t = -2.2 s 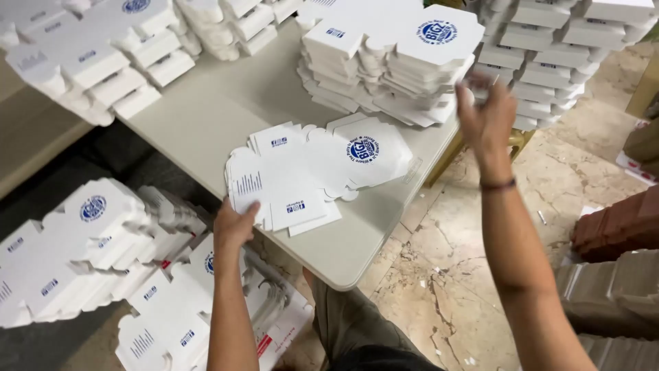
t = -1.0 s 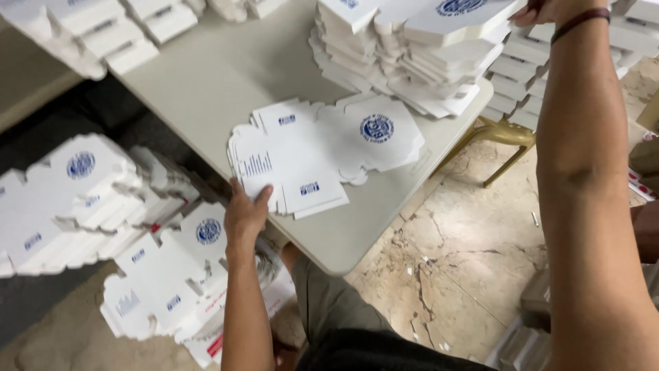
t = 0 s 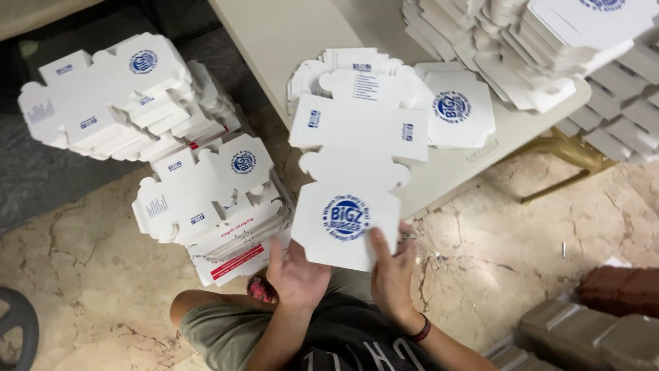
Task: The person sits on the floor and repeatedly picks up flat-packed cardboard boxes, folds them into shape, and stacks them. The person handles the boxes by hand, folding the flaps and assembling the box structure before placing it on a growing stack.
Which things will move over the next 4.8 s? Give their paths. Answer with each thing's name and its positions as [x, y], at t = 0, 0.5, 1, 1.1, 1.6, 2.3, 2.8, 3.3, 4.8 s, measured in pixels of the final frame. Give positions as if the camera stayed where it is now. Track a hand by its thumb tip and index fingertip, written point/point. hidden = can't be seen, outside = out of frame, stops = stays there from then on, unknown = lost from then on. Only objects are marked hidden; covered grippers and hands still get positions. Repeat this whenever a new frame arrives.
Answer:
bundle of flat white burger box blanks: [396, 88] [396, 88] [382, 92] [373, 100] [385, 111] [461, 86] [366, 123] [333, 147] [347, 78]
thin batch of flat white burger box blanks: [355, 165] [344, 169] [317, 185] [290, 208] [147, 260] [174, 209] hidden hidden hidden
left hand: [276, 234]/[314, 201] [302, 244]/[306, 219] [265, 257]/[257, 224] [226, 286]/[205, 254] outside/[80, 323] [119, 303]/[93, 240] [285, 184]/[303, 167] [269, 221]/[291, 198] [260, 112]/[239, 111]
right hand: [376, 233]/[389, 220] [373, 108]/[380, 82] [389, 85]/[392, 57] [393, 97]/[398, 59] [403, 90]/[415, 75] [516, 108]/[536, 117] [416, 134]/[422, 121] [381, 187]/[400, 206] outside

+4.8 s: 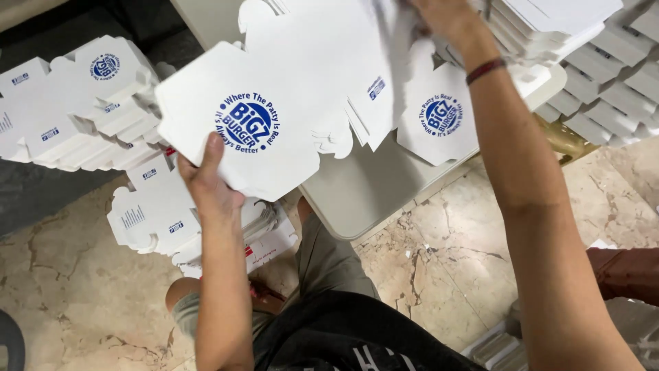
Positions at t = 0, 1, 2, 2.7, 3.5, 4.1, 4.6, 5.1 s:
bundle of flat white burger box blanks: [304, 88] [373, 126] [361, 129] [361, 138] [384, 112] [359, 138] [375, 123] [374, 130]
left hand: [215, 126]/[197, 124] [241, 141]/[219, 113] [248, 154]/[210, 119] [247, 168]/[204, 133] [272, 135]/[233, 75] [241, 146]/[210, 101] [247, 141]/[220, 87] [247, 151]/[220, 96]
right hand: outside [484, 125]/[498, 97] [466, 125]/[512, 57] [469, 133]/[506, 71] [507, 127]/[517, 113] [473, 173]/[490, 156] [486, 151]/[550, 116] [501, 153]/[543, 107]

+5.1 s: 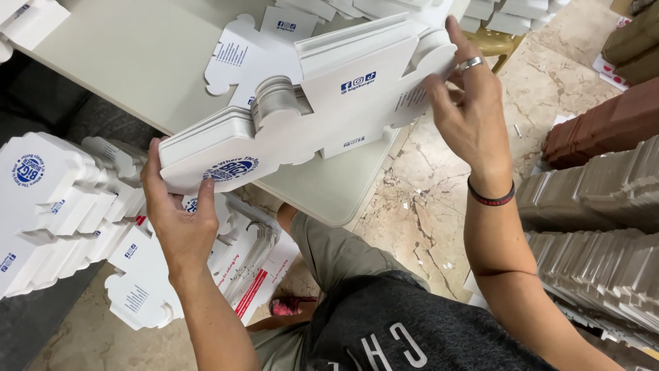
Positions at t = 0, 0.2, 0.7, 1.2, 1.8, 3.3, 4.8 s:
bundle of flat white burger box blanks: [314, 108] [311, 109] [308, 106] [307, 222] [260, 366] [276, 366] outside
left hand: [207, 183]/[154, 143] [208, 174]/[150, 138] [207, 175]/[136, 140] [212, 298]/[192, 258] outside outside outside
right hand: [435, 77]/[452, 18] [426, 80]/[454, 27] [420, 69]/[435, 44] [366, 113]/[378, 27] [175, 348]/[198, 325] [232, 306]/[239, 315] [287, 360]/[261, 359]

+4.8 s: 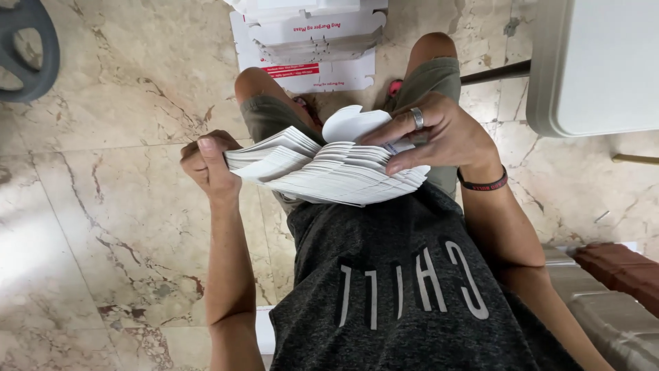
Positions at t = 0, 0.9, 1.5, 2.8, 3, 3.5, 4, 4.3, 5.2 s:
bundle of flat white burger box blanks: [324, 165] [316, 164] [319, 162] [310, 164] [311, 162] [311, 161] [306, 161] [307, 160] [308, 151]
left hand: [203, 140]/[238, 161] [197, 141]/[230, 162] [192, 138]/[225, 163] [199, 139]/[229, 161] [201, 136]/[231, 160] [199, 136]/[229, 160] [202, 134]/[231, 160] [202, 135]/[232, 161] [205, 125]/[213, 162]
right hand: [384, 174]/[367, 146] [363, 178]/[343, 149] [360, 172]/[342, 143] [359, 145]/[333, 139] [361, 169]/[334, 145] [356, 179]/[336, 144] [346, 180]/[325, 145] [341, 164]/[322, 132] [343, 173]/[325, 126]

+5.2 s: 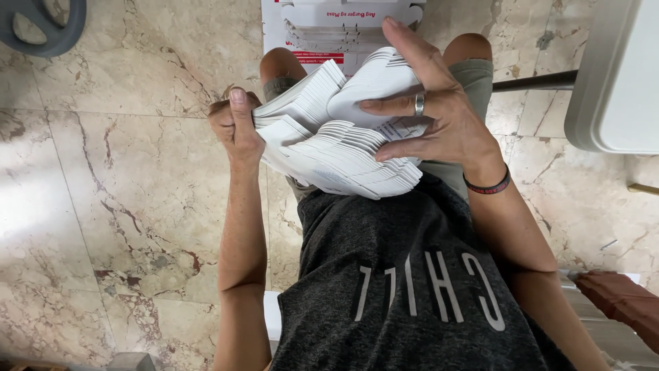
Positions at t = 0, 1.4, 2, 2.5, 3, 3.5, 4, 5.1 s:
bundle of flat white burger box blanks: [340, 132] [335, 134] [333, 135] [332, 132] [323, 130] [327, 122] [329, 107] [318, 99]
left hand: [239, 92]/[240, 132] [241, 95]/[240, 134] [245, 93]/[245, 132] [247, 92]/[253, 132] [249, 81]/[245, 123] [249, 62]/[252, 109] [237, 49]/[239, 95] [246, 45]/[246, 91]
right hand: [373, 158]/[364, 106] [367, 160]/[356, 112] [361, 167]/[348, 124] [350, 112]/[338, 114] [359, 149]/[347, 113] [358, 126]/[348, 99] [350, 104]/[334, 73] [350, 118]/[336, 77]

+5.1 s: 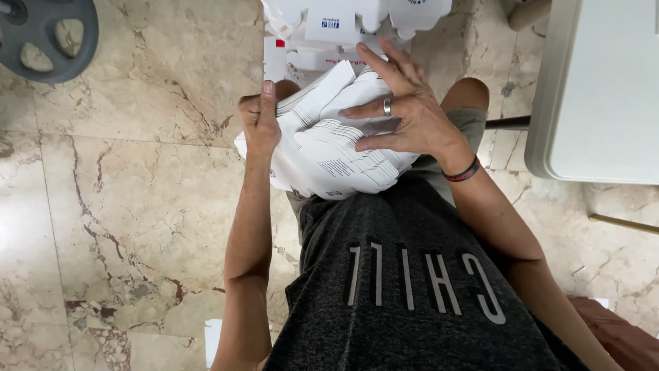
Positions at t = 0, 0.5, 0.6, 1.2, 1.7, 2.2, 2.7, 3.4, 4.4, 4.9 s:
left hand: [269, 87]/[264, 124] [262, 98]/[257, 134] [261, 100]/[257, 135] [268, 99]/[260, 135] [268, 103]/[265, 138] [270, 101]/[265, 136] stops
right hand: [355, 148]/[346, 115] [351, 149]/[341, 123] [348, 140]/[342, 124] [350, 163]/[342, 131] [354, 161]/[343, 133] [347, 169]/[335, 138] [351, 165]/[340, 137] [338, 140]/[337, 138] [342, 152]/[335, 136] [343, 160]/[331, 139]

